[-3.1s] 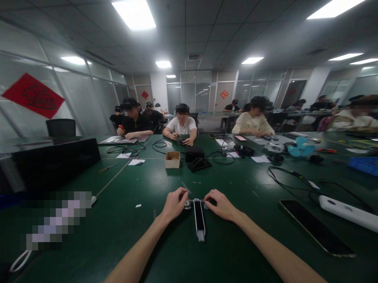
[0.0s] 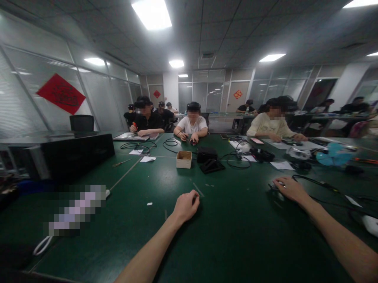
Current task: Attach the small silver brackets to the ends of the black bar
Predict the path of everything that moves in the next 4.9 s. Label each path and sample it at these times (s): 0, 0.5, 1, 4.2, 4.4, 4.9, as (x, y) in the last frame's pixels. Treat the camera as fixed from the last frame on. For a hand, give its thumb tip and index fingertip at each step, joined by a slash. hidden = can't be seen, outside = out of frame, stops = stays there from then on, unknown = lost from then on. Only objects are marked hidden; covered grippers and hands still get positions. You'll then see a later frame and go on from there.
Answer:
right hand: (275, 180)/(275, 182) (274, 184)/(273, 185) (275, 185)/(271, 183) (297, 182)/(302, 188) unknown

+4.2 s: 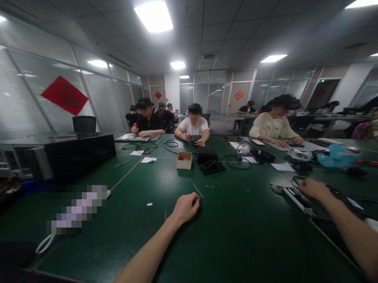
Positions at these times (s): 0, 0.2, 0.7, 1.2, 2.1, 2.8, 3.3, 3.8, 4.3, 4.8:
black bar with silver frame: (298, 200) (298, 200) (298, 200) (291, 193) (286, 190) (294, 198) (296, 201) (291, 197) (280, 191) (220, 216)
left hand: (197, 200)/(199, 201) (198, 200)/(199, 202) (197, 200)/(199, 201) (198, 201)/(199, 202) (198, 201)/(199, 202) (198, 201)/(199, 202) (198, 201)/(199, 202) (198, 201)/(199, 202) (198, 201)/(199, 203) (204, 207)/(203, 204)

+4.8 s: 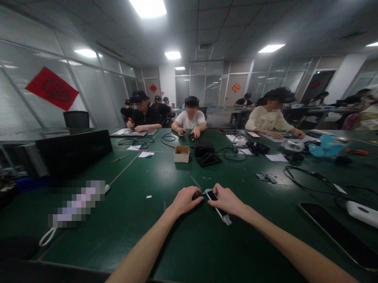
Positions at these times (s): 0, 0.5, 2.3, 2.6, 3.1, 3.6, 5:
black bar with silver frame: (217, 205) (210, 208) stops
pile of small silver brackets: (266, 178) (266, 178) (264, 177) (257, 180) (245, 187) (229, 196) (232, 196)
right hand: (209, 201)/(214, 195) (212, 194)/(212, 192) (267, 172)/(278, 171) (248, 169)/(256, 165) (237, 176)/(236, 170) (225, 193)/(223, 186) (238, 188)/(236, 191)

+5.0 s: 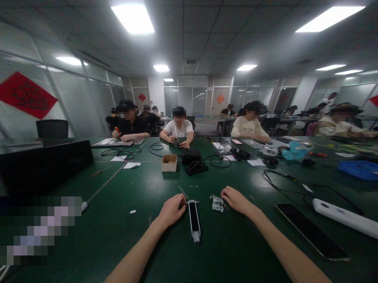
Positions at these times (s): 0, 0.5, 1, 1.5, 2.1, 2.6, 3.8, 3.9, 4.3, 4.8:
right hand: (223, 194)/(222, 196) (221, 195)/(223, 197) (206, 198)/(205, 200) (201, 200)/(200, 202) (201, 200)/(197, 199) (200, 202)/(196, 200) (229, 206)/(226, 204) (229, 206)/(226, 204) (229, 205)/(227, 205) (214, 200)/(213, 200)

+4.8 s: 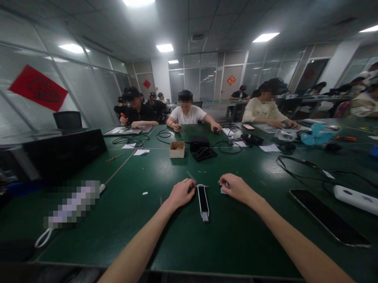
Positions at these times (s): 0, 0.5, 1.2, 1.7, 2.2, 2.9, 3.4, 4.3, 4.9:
left hand: (193, 189)/(195, 187) (201, 191)/(204, 190) (201, 191)/(202, 189) (193, 187)/(192, 186) (192, 188)/(193, 187) stops
right hand: (222, 186)/(221, 186) (207, 190)/(205, 190) (206, 191)/(204, 192) (210, 187)/(208, 187) stops

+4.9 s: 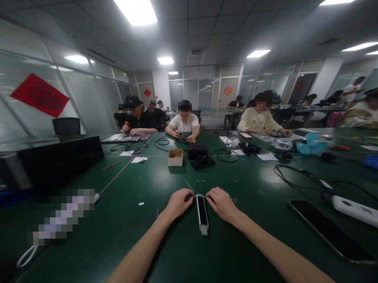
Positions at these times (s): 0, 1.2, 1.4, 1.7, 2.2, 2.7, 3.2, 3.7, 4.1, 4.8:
small silver bracket: hidden hidden hidden hidden hidden hidden (228, 194) (228, 193) (200, 196) hidden
left hand: (192, 198)/(194, 197) (193, 195)/(194, 199) (193, 196)/(192, 197) (192, 197)/(193, 198) (193, 199)/(194, 198) (193, 198)/(194, 197) (193, 199)/(195, 196) (192, 201)/(195, 192) (198, 199)/(199, 195) (200, 199)/(203, 196)
right hand: (208, 197)/(206, 198) (208, 197)/(206, 198) (208, 197)/(206, 198) (208, 197)/(205, 198) (208, 196)/(206, 197) (238, 194)/(235, 195) (232, 198)/(231, 198) (230, 192)/(231, 196) (208, 195)/(205, 198) (204, 196)/(202, 198)

